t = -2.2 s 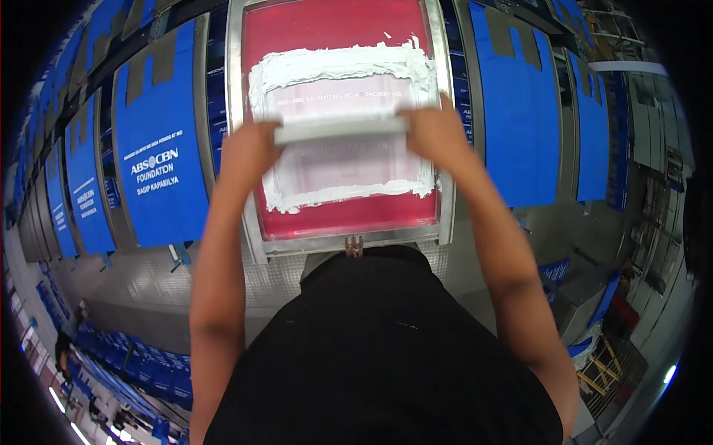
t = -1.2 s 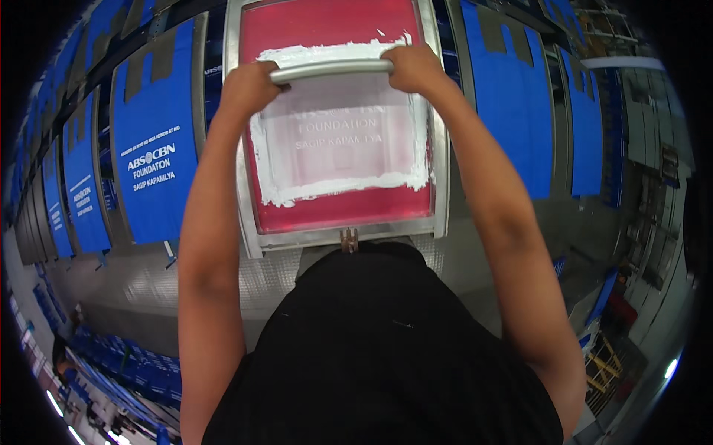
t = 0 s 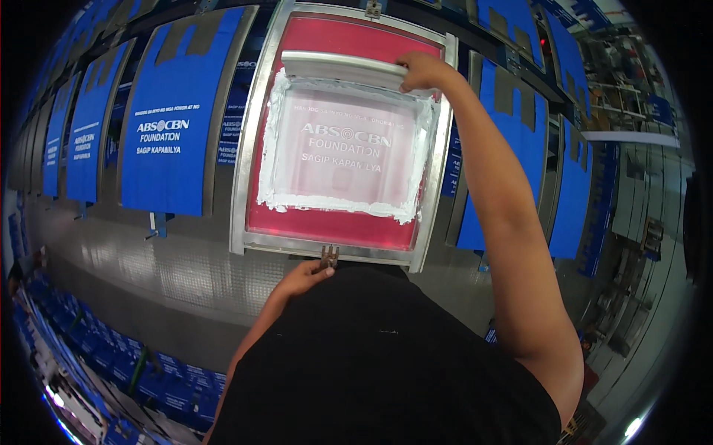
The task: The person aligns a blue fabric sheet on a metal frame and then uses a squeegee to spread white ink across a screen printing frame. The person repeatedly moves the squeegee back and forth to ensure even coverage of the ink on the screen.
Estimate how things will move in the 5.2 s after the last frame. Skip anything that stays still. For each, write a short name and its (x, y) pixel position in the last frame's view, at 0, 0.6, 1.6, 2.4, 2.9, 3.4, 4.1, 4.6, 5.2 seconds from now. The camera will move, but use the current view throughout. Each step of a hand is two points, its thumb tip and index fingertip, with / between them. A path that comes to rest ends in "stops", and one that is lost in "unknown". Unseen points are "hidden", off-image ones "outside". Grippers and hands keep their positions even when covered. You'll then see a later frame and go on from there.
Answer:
metal-handled squeegee: (345, 68) (339, 204) (357, 115) (443, 152) (525, 192) (561, 235) (572, 209) (569, 209) (567, 226)
red printing screen with metal frame: (345, 133) (344, 140) (342, 139) (352, 139) (427, 165) (507, 204) (495, 196) (514, 205) (506, 220)
left hand: (332, 270)/(329, 274) (335, 266)/(331, 283) (335, 261)/(332, 275) (252, 190)/(242, 183) (328, 206)/(311, 183) (468, 232)/(450, 207) (377, 253)/(351, 227) (395, 245)/(353, 216) (393, 243)/(354, 215)
right hand: (405, 84)/(395, 67) (381, 212)/(366, 192) (401, 127)/(386, 110) (449, 169)/(444, 163) (529, 221)/(521, 206) (561, 255)/(559, 242) (575, 240)/(565, 224) stops

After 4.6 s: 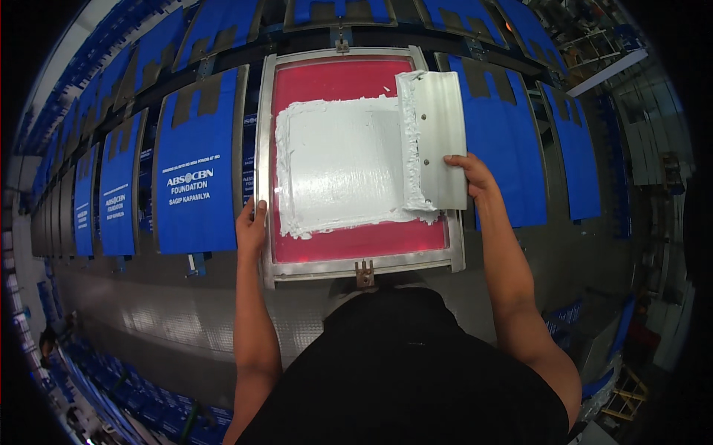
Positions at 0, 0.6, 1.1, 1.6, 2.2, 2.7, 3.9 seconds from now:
metal-handled squeegee: (432, 141) (444, 158) (443, 148) (360, 139) (363, 226) (359, 205) (361, 225)
red printing screen with metal frame: (356, 158) (361, 173) (359, 165) (357, 156) stops
left hand: (264, 200)/(253, 196) (266, 201)/(257, 197) (269, 200)/(260, 197) (304, 181)/(288, 162) (304, 238)/(308, 219) (307, 218)/(310, 197) (304, 234)/(310, 217)
right hand: (447, 159)/(441, 155) (451, 163)/(445, 160) (451, 159)/(445, 156) (383, 142)/(373, 128) (426, 224)/(415, 211) (420, 205)/(408, 188) (421, 223)/(406, 209)

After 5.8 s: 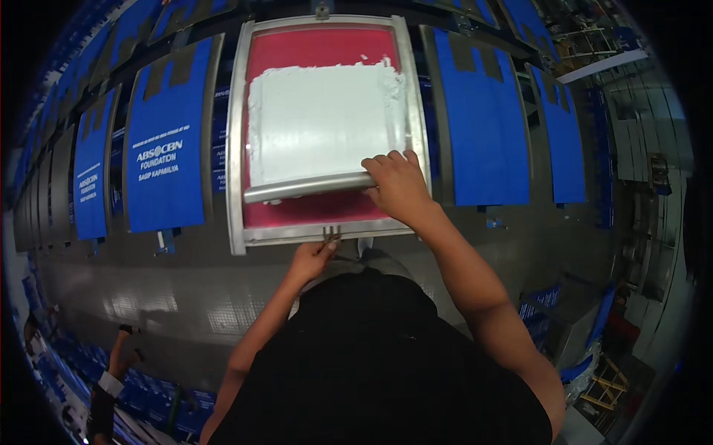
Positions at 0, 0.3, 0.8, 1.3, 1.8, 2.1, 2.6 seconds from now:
metal-handled squeegee: (329, 186) (331, 166) (333, 157) (473, 158) (471, 152) (467, 155) (469, 158)
red printing screen with metal frame: (326, 126) (347, 124) (340, 128) (467, 133) (455, 137) (461, 137) (461, 136)
left hand: (334, 243)/(332, 257) (293, 227)/(284, 232) (218, 187)/(212, 184) (393, 170)/(377, 166) (392, 166)/(376, 160) (385, 164)/(365, 161) (393, 165)/(375, 161)
right hand: (377, 192)/(367, 175) (386, 166)/(390, 149) (392, 150)/(395, 144) (519, 161)/(515, 151) stops

